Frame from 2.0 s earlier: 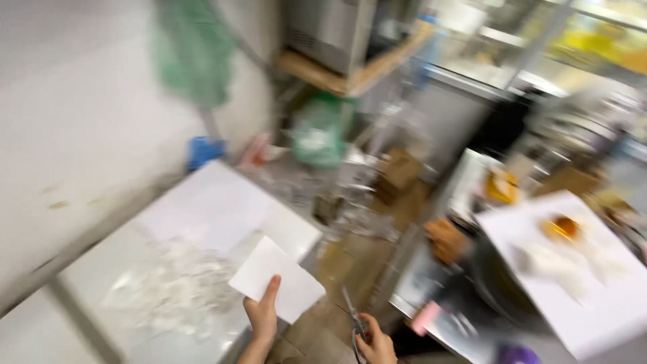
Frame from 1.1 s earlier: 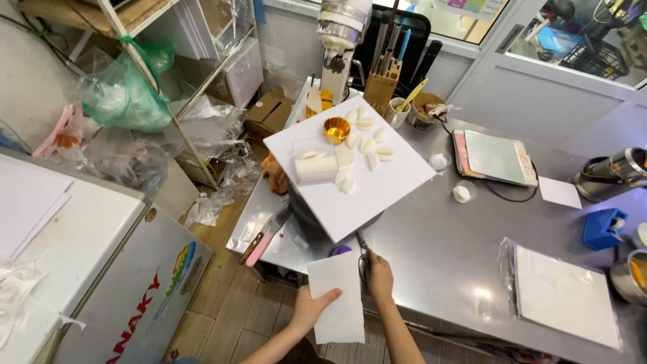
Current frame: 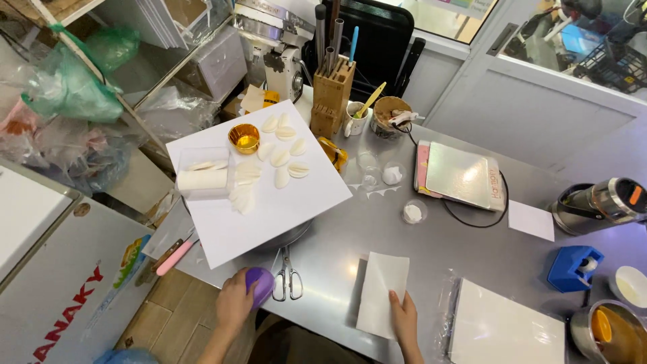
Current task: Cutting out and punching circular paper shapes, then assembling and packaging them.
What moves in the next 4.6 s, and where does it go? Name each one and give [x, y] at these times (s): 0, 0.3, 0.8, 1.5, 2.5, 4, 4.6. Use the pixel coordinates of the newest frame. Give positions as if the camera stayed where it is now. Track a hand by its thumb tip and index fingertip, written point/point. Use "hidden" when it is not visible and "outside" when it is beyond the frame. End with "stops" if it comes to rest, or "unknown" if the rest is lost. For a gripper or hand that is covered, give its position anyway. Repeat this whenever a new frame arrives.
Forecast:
white paper sheet: [383, 294] [382, 297] [383, 283] [363, 281] [370, 279] [365, 245] [370, 247]
purple circle punch: [259, 286] [339, 275] [369, 261] [366, 252] [365, 258] stops
left hand: [258, 284]/[250, 268] [328, 274]/[338, 259] [369, 248]/[362, 233] [358, 226]/[358, 234] [357, 235]/[350, 226] [348, 236]/[347, 234] [356, 237]/[350, 229]
right hand: [392, 292]/[391, 290] [392, 292]/[393, 290] [393, 277]/[397, 273] [369, 276]/[369, 277] [378, 287]/[382, 285] [373, 270]/[375, 264] [379, 269]/[381, 262]

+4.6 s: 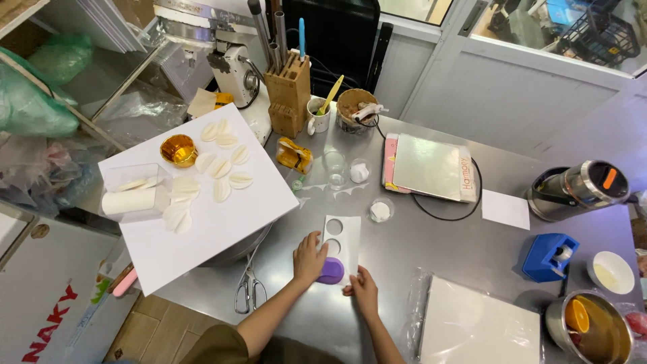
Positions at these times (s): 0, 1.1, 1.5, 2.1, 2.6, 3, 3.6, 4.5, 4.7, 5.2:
white paper sheet: [342, 251] [366, 263] [373, 274] [342, 268] [340, 273] [339, 284] [341, 282] [346, 270] [340, 261] [340, 263]
purple circle punch: [329, 270] [317, 271] [330, 269] [330, 266] [331, 265] stops
left hand: [323, 244]/[317, 235] [359, 250]/[374, 246] [341, 240]/[335, 228] [329, 241]/[325, 235] [324, 241]/[322, 234] [324, 237]/[324, 238] [322, 237]/[322, 244] [321, 235]/[322, 236] [323, 236]/[325, 236] [328, 238]/[320, 237]
right hand: [352, 274]/[355, 265] [363, 281]/[362, 278] [368, 288]/[369, 287] [335, 281]/[336, 280] [329, 289]/[331, 288] [331, 300]/[333, 297] [334, 300]/[334, 297] [347, 288]/[346, 289] [343, 279]/[343, 281] [343, 280]/[344, 283]

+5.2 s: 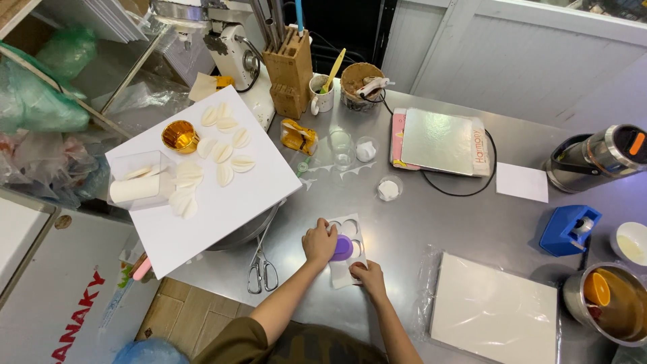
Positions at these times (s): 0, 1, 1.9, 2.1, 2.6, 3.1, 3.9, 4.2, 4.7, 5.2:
white paper sheet: [348, 251] [351, 243] [346, 235] [346, 234] [356, 236] [376, 245] stops
purple circle punch: [340, 248] [339, 238] [342, 249] [342, 248] [345, 253] [309, 261] [296, 253] [282, 251] [278, 261] [287, 250]
stack of white paper discs: hidden hidden hidden hidden hidden hidden hidden [308, 255] [303, 257] [319, 268]
left hand: [334, 226]/[327, 225] [328, 220]/[328, 218] [333, 230]/[331, 232] [331, 232]/[330, 234] [338, 233]/[332, 221] [302, 239]/[296, 233] [298, 241]/[289, 234] [272, 238]/[274, 239] [264, 252]/[277, 250] [292, 245]/[282, 235]
right hand: [351, 267]/[352, 270] [351, 273]/[352, 275] [347, 264]/[356, 262] [347, 263]/[355, 261] [355, 265]/[364, 263] [383, 274]/[388, 277] [397, 282]/[407, 272] [360, 271]/[364, 262] [300, 262]/[307, 245] [318, 271]/[322, 264]

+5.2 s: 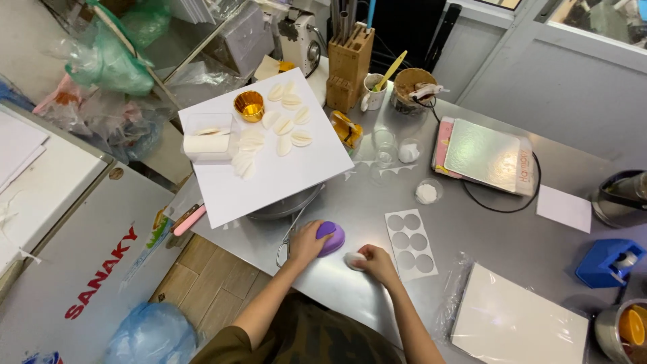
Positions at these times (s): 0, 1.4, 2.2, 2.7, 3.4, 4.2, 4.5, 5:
purple circle punch: [329, 238] [325, 254] stops
stack of white paper discs: [355, 261] [391, 281] [388, 282] [389, 283] [404, 277] [372, 299] [376, 295] [375, 293]
white paper disc: hidden hidden [375, 267] [347, 245] hidden hidden hidden hidden
left hand: [333, 234]/[324, 223] [391, 300]/[391, 257] [376, 291]/[377, 256] [333, 237]/[348, 241] [192, 140]/[190, 139] [366, 298]/[387, 286] [369, 316]/[389, 277] [370, 302]/[383, 273]
right hand: [353, 263]/[358, 258] [425, 261]/[390, 238] [410, 263]/[385, 240] [397, 268]/[389, 256] [409, 260]/[402, 256] [401, 266]/[369, 270] [403, 263]/[357, 251] [392, 265]/[361, 246]

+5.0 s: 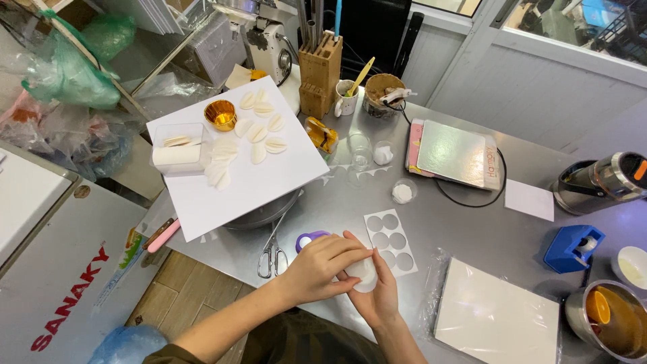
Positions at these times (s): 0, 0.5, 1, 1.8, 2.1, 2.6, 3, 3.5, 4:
stack of white paper discs: [362, 274] [357, 275] [355, 289] [363, 277] [365, 280] [365, 279] [363, 278] [361, 278] [355, 279]
white paper disc: hidden hidden hidden hidden hidden hidden hidden [355, 274] [334, 269]
left hand: [357, 281]/[368, 251] [348, 260]/[353, 253] [353, 279]/[351, 275] [364, 298]/[361, 269] [366, 299]/[361, 273] [364, 313]/[365, 271] [360, 296]/[360, 272] [359, 294]/[352, 270] [342, 280]/[334, 270]
right hand: [376, 248]/[346, 234] [372, 253]/[353, 252] [369, 271]/[339, 268] [381, 270]/[352, 256] [386, 272]/[353, 257] [383, 269]/[355, 257] [379, 270]/[351, 258] [382, 266]/[350, 254] [363, 259]/[341, 254]

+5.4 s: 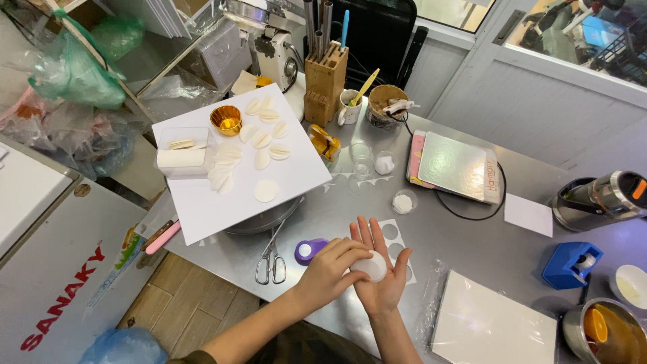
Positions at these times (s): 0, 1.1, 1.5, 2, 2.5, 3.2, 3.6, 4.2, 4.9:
stack of white paper discs: [370, 267] [361, 269] [355, 281] [366, 270] [370, 274] [365, 276] [353, 277] [251, 236] [226, 229]
left hand: [366, 279]/[368, 255] [363, 277]/[358, 264] [350, 291]/[350, 274] [368, 293]/[364, 266] [369, 300]/[369, 271] [363, 301]/[363, 279] [354, 297]/[346, 277] [246, 243]/[249, 224] [205, 229]/[210, 215]
right hand: [414, 248]/[371, 220] [398, 246]/[366, 238] [371, 279]/[344, 278] [383, 271]/[367, 269] [391, 276]/[362, 268] [380, 283]/[358, 274] [365, 284]/[352, 273] [255, 254]/[258, 242] [243, 241]/[248, 215]

